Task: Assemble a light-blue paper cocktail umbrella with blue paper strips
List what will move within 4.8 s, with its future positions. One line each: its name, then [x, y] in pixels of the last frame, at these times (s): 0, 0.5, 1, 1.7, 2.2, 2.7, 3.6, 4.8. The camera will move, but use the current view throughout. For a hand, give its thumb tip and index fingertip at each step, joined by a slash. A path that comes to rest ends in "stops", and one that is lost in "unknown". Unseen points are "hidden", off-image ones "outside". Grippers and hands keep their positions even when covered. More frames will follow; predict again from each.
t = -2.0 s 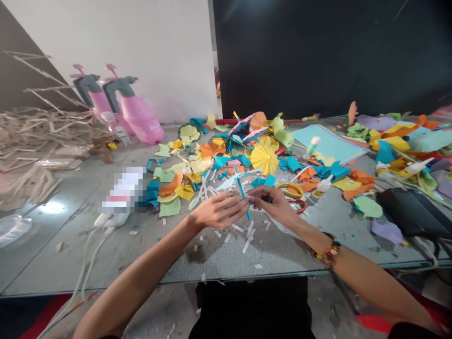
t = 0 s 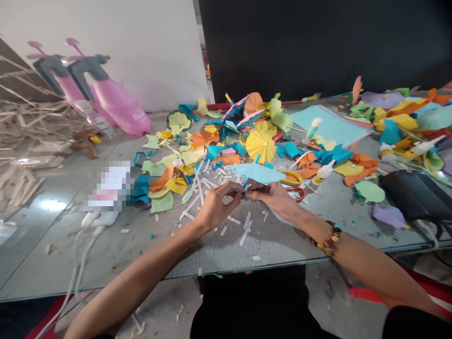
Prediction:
light-blue paper umbrella: [254, 174] [253, 174] [255, 172] [261, 175] [263, 177] [258, 173] [252, 174] [238, 168]
blue paper strip: [246, 189] [247, 189] [246, 187] [246, 185] [247, 185] [246, 187] [244, 189] [257, 190]
left hand: [239, 196]/[243, 193] [242, 193]/[237, 190] [239, 190]/[237, 185] [237, 189]/[240, 182] [238, 194]/[245, 185] [241, 190]/[238, 186] [237, 193]/[243, 190] [235, 189]/[235, 192]
right hand: [246, 195]/[248, 191] [246, 194]/[249, 188] [245, 190]/[247, 190] [242, 187]/[243, 191] [243, 184]/[243, 189] [244, 190]/[244, 188] [240, 192]/[243, 191] [244, 190]/[248, 186]

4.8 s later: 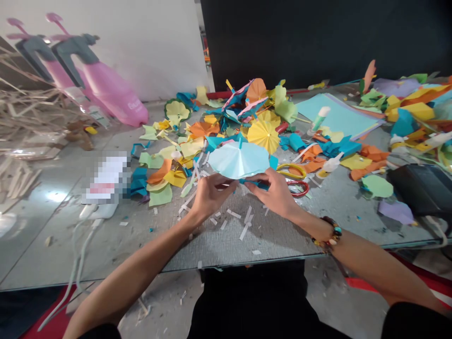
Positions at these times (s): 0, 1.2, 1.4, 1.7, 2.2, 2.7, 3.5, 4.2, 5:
light-blue paper umbrella: [239, 160] [238, 164] [237, 164] [232, 160] [230, 165] [238, 173] [247, 167] [237, 161] [237, 160]
blue paper strip: [258, 184] [263, 187] [265, 184] [249, 180] [249, 182] hidden hidden [247, 183] [244, 182]
left hand: [236, 183]/[235, 186] [233, 187]/[228, 185] [232, 187]/[227, 183] [237, 183]/[233, 182] [241, 187]/[235, 184] [247, 196]/[235, 182] [247, 191]/[240, 199] [242, 185]/[233, 191] [237, 183]/[235, 188]

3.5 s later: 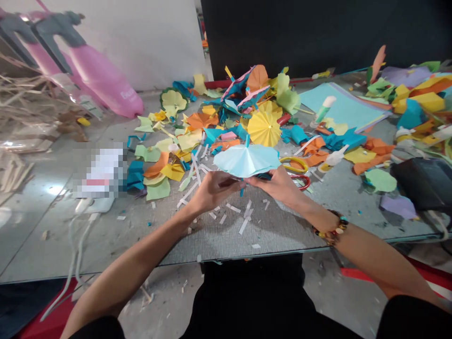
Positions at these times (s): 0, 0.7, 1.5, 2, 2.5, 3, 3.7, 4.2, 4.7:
light-blue paper umbrella: [246, 160] [236, 153] [236, 153] [229, 161] [240, 151] [239, 159] [235, 155] [236, 159] [240, 164]
left hand: [247, 184]/[240, 193] [241, 178]/[233, 185] [236, 177]/[234, 182] [240, 183]/[230, 167] [245, 181]/[237, 178] [235, 182]/[229, 174] [232, 181]/[229, 184] [239, 180]/[232, 177] [243, 184]/[233, 169]
right hand: [245, 178]/[247, 180] [249, 176]/[252, 174] [247, 175]/[250, 175] [247, 177]/[248, 179] [248, 174]/[246, 172] [243, 181]/[246, 178] [245, 176]/[246, 168] [246, 177]/[248, 169] unknown

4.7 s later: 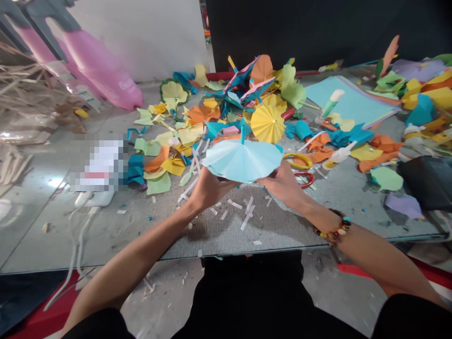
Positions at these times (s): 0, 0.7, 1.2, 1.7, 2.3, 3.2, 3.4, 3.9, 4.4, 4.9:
light-blue paper umbrella: [242, 159] [246, 155] [248, 150] [245, 148] [249, 151] [251, 154] [253, 153] [254, 148] [246, 142] [228, 148]
blue paper strip: hidden hidden hidden [248, 173] [250, 173] [252, 173] [247, 170] [247, 166] [244, 162] [246, 169]
left hand: [245, 180]/[235, 164] [248, 183]/[238, 178] [245, 176]/[238, 173] [244, 174]/[240, 176] [240, 172]/[238, 172] [248, 176]/[243, 162] [242, 168]/[235, 154] [242, 174]/[237, 165] [227, 155]/[224, 150] [228, 164]/[227, 159]

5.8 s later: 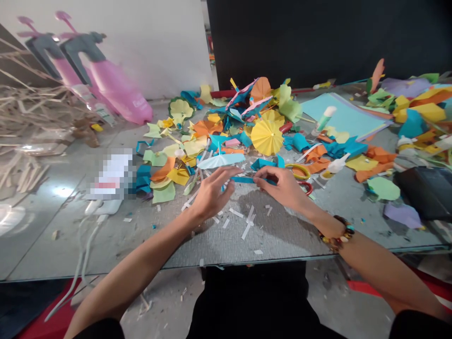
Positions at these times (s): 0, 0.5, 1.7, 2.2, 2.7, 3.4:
blue paper strip: [244, 180] [245, 186] [246, 185] [245, 184] [244, 186] [243, 190]
left hand: [234, 182]/[245, 172] [244, 188]/[248, 183] [242, 188]/[245, 185] [242, 188]/[247, 185] [246, 190]/[242, 179] [247, 194]/[247, 183]
right hand: [253, 179]/[255, 183] [250, 186]/[248, 188] [249, 185]/[246, 184] [249, 186]/[248, 184] [254, 185]/[248, 183] [251, 190]/[248, 180]

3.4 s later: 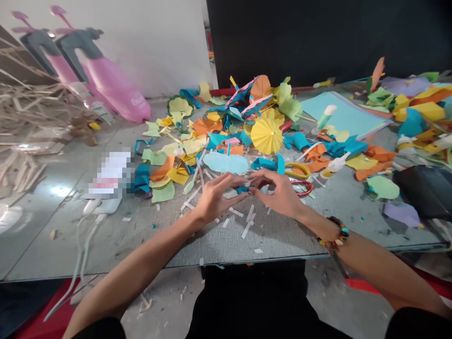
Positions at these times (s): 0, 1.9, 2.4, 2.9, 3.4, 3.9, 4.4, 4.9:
blue paper strip: [243, 189] [259, 194] [256, 191] [255, 192] [259, 199] stops
left hand: [247, 193]/[247, 182] [250, 201]/[258, 193] [247, 199]/[255, 195] [244, 198]/[247, 198] [240, 182]/[238, 169] [242, 186]/[249, 172] [243, 185]/[248, 175] [240, 180]/[242, 171]
right hand: [251, 189]/[248, 179] [400, 158]/[406, 158] [407, 147]/[423, 144] unknown

